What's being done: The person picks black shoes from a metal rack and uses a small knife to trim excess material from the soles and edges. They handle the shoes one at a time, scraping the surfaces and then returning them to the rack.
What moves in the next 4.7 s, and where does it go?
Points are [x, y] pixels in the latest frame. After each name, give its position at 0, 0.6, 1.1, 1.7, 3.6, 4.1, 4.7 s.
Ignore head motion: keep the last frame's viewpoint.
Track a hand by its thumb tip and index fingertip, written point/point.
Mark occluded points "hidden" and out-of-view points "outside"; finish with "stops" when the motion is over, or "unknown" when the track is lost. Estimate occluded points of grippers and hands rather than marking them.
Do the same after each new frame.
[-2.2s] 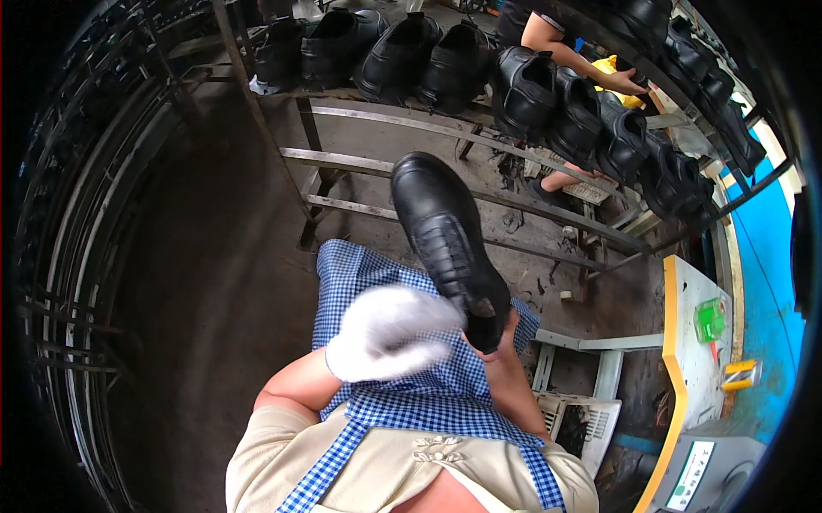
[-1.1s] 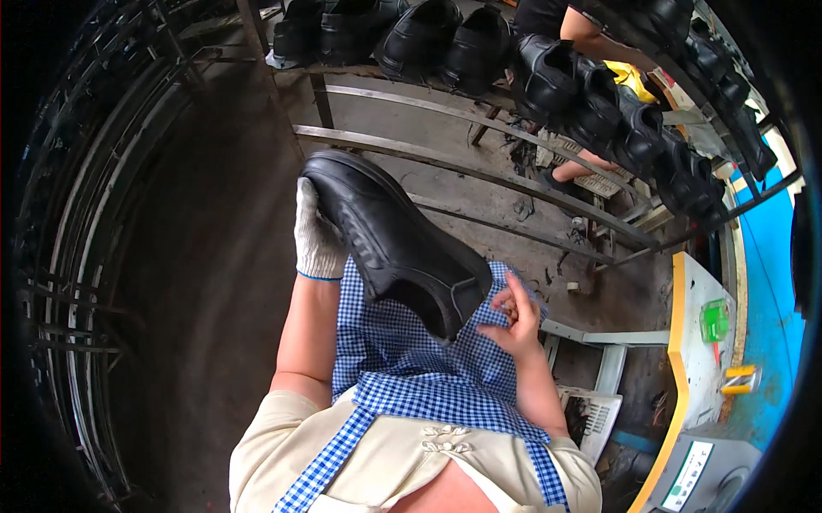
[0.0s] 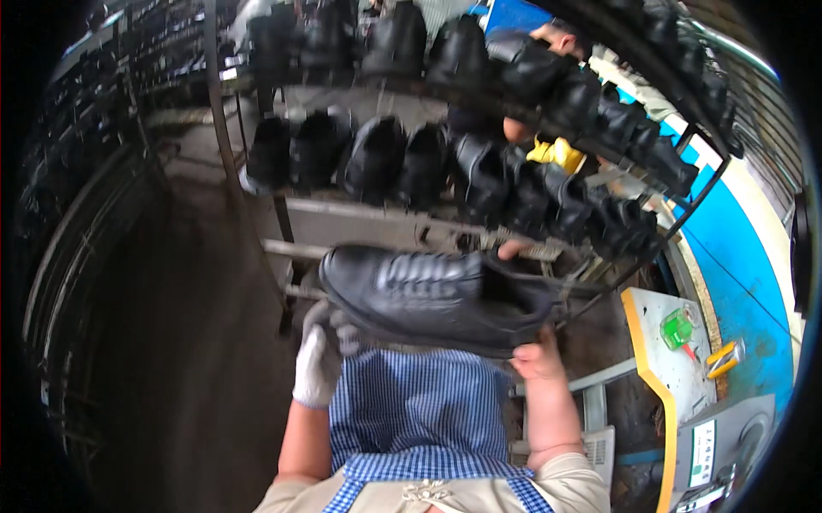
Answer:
black leather shoe: [437, 298] outside hidden hidden hidden hidden hidden
black leather shoe: hidden outside outside outside [356, 387] [384, 367] [388, 352]
left hand: [317, 325]/[332, 303] [288, 386]/[293, 375] [275, 377]/[280, 368] [285, 372]/[296, 354] [309, 352]/[321, 318] [301, 333]/[316, 323] [295, 361]/[320, 370]
right hand: [519, 349]/[517, 305] outside outside [547, 21]/[569, 0] [444, 383]/[447, 357] [428, 409]/[442, 345] [447, 357]/[442, 326]

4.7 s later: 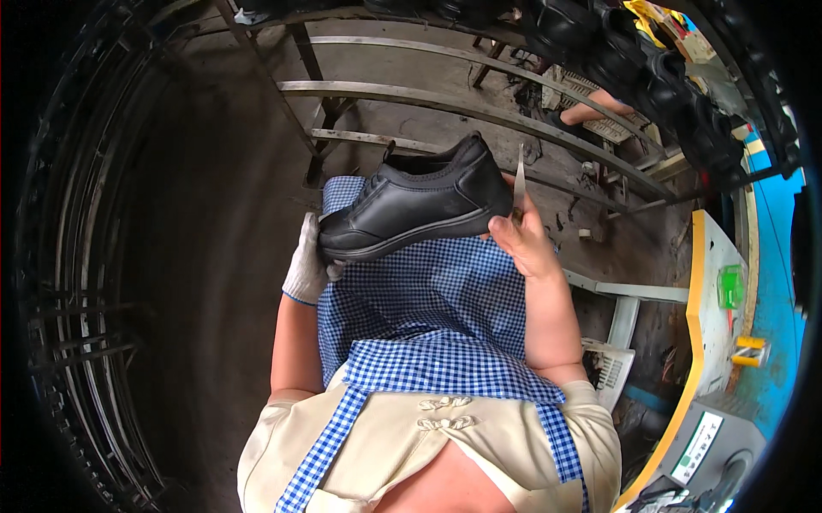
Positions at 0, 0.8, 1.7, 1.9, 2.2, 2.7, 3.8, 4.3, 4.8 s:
black leather shoe: hidden hidden hidden hidden [318, 68] [390, 230] [390, 226] [411, 195] hidden
small knife with yellow handle: [519, 195] hidden outside [436, 91] [386, 206] hidden hidden [531, 191] hidden
left hand: [305, 214]/[336, 223] [402, 228]/[395, 207] [361, 213]/[362, 205] [359, 209]/[361, 202] [313, 176]/[348, 159] [375, 200]/[362, 162] [293, 187]/[331, 167] [288, 193]/[322, 169] [394, 220]/[383, 197]

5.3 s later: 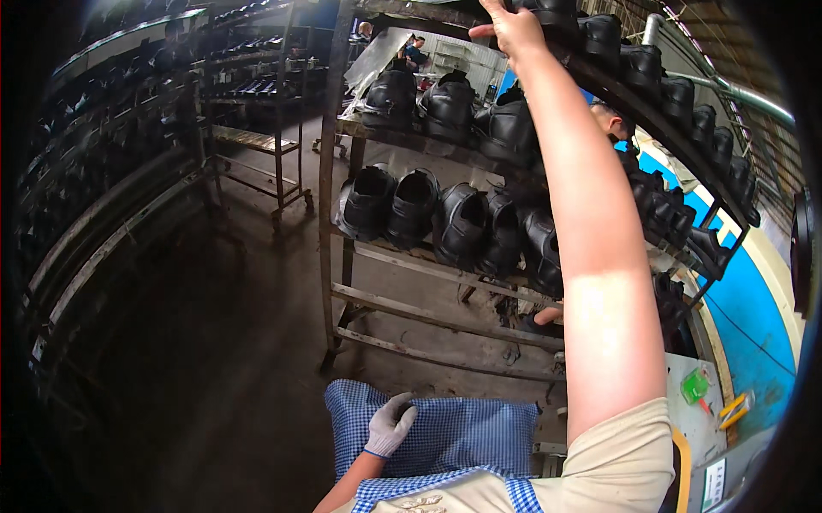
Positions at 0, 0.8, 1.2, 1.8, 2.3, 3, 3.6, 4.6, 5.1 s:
black leather shoe: [462, 5] hidden hidden hidden hidden hidden outside stops
black leather shoe: [390, 97] [406, 130] [408, 119] [421, 121] [435, 106] [405, 115] [395, 118] [397, 312] [506, 381]
black leather shoe: [447, 105] [447, 105] [447, 105] [448, 114] [464, 113] [462, 117] [471, 117] [457, 104] [456, 109]
small knife with yellow handle: [543, 109] [451, 159] [452, 109] [421, 103] [430, 145] [361, 211] [346, 182] [462, 303] [602, 370]
left hand: [415, 411]/[407, 397] [385, 386]/[387, 372] [457, 227]/[432, 187] [501, 150]/[474, 145] [515, 168]/[463, 122] [510, 173]/[478, 126] [506, 163]/[469, 114] [463, 126]/[418, 95] [450, 123]/[409, 91]
right hand: outside/[488, 11] [436, 154]/[455, 147] [439, 104]/[455, 107] [416, 112]/[429, 112] [423, 136]/[433, 138] [366, 204]/[387, 200] [379, 179]/[381, 161] [449, 297]/[437, 307] [570, 379]/[569, 369]

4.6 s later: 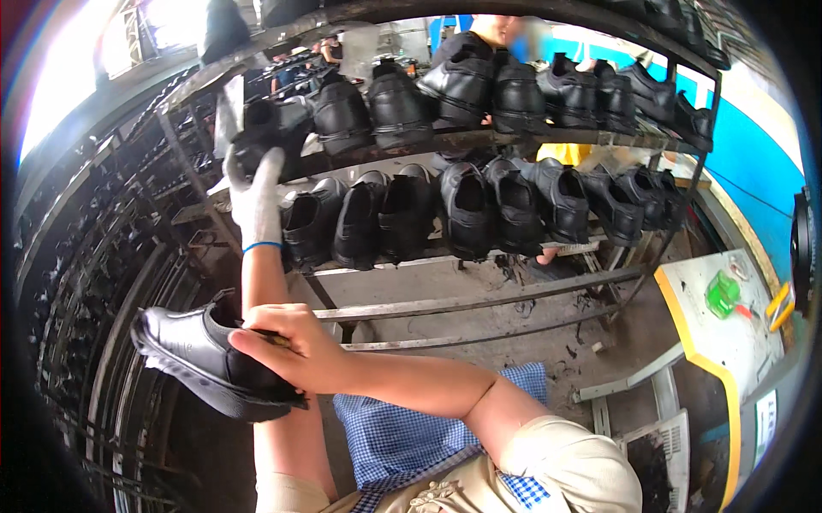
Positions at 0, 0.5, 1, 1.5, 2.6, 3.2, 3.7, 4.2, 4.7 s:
black leather shoe: [216, 357] [461, 362] [497, 363] [513, 363] [510, 370] [501, 386] stops
small knife with yellow handle: [267, 335] [575, 324] hidden hidden [519, 346] [504, 365] [505, 364] [508, 363] [512, 360]
left hand: [276, 152]/[242, 145] [273, 153]/[241, 143] [268, 232]/[244, 218] [498, 381]/[489, 360] [488, 356]/[501, 354] [478, 372]/[491, 371] [483, 374]/[495, 374] stops
right hand: [236, 339]/[248, 344] [531, 346]/[528, 335] [505, 364]/[505, 371] [515, 367]/[523, 379] [514, 358]/[521, 343] [499, 370]/[507, 362] [504, 369]/[509, 366] stops

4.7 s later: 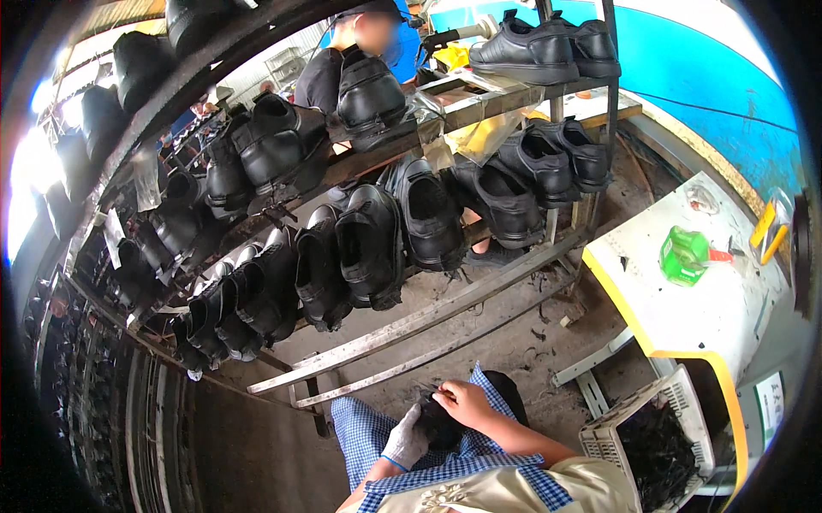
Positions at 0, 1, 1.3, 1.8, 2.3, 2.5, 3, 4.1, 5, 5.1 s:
black leather shoe: [439, 418] [399, 408] [388, 428] [430, 451] [461, 460] [469, 459] [474, 447] [467, 434] [475, 443] [476, 442]
small knife with yellow handle: [439, 391] [445, 374] [413, 409] [417, 432] [747, 305] [741, 254] [725, 227] [559, 397] [752, 275] [746, 270]
thin metal strip: hidden hidden hidden [724, 275] [717, 255] [715, 247] [709, 231] [498, 409] [715, 254] [715, 252]
left hand: [415, 407]/[432, 404] [407, 420]/[411, 404] [389, 438]/[399, 420] [411, 446]/[421, 435] [431, 444]/[451, 439] [445, 441]/[460, 438] [459, 424]/[472, 419] [459, 418]/[470, 408] [458, 421]/[480, 409] [459, 422]/[482, 409]
right hand: [434, 396]/[442, 394] [428, 395]/[438, 394] [399, 447]/[406, 403] [415, 445]/[433, 420] [720, 292]/[717, 296] [721, 251]/[722, 253] [715, 231]/[716, 236] [531, 405]/[529, 399] [740, 274]/[738, 265] [736, 257]/[733, 251]

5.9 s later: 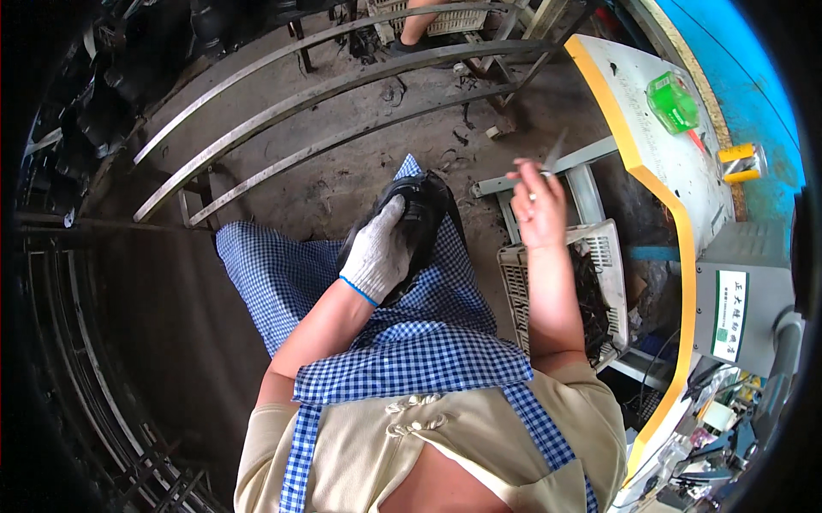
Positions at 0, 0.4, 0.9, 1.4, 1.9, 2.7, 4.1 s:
black leather shoe: [414, 221] [412, 221] [406, 233] [377, 232] [348, 224] [282, 215] [282, 211]
small knife with yellow handle: [548, 164] [523, 196] [737, 219] [732, 189] [725, 162] [324, 219] [357, 173]
thin metal strip: [559, 158] [457, 191] [721, 151] hidden hidden hidden hidden
left hand: [399, 199]/[414, 196] [394, 198]/[415, 191] [390, 204]/[412, 196] [334, 215]/[358, 204] [311, 216]/[333, 201] [280, 221]/[305, 200] [293, 211]/[310, 188]
right hand: [529, 165]/[518, 162] [489, 195]/[487, 187] [733, 196]/[732, 188] [725, 140]/[724, 137] [714, 140]/[717, 134] [345, 194]/[307, 196] [325, 218]/[322, 139]

